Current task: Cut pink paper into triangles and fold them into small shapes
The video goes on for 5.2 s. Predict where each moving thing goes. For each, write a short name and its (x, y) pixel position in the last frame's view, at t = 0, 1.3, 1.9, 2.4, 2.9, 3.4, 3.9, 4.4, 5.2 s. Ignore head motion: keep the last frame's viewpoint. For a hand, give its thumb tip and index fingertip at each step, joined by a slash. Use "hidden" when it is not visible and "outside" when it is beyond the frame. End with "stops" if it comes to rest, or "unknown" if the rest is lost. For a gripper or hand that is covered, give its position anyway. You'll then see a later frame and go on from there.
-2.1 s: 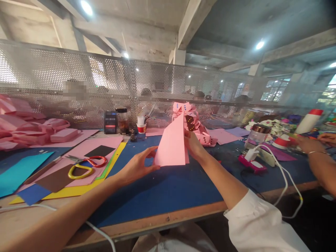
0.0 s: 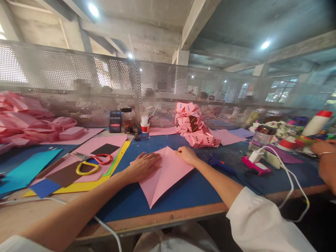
left hand: (160, 166)/(164, 159) (162, 161)/(164, 156) stops

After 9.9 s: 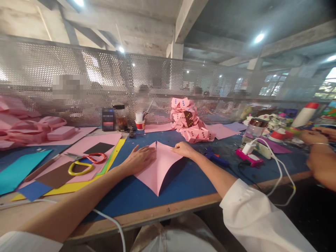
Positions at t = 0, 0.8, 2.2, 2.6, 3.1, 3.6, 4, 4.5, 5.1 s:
creased pink paper sheet: (158, 164) (157, 165) (158, 161) (158, 158) stops

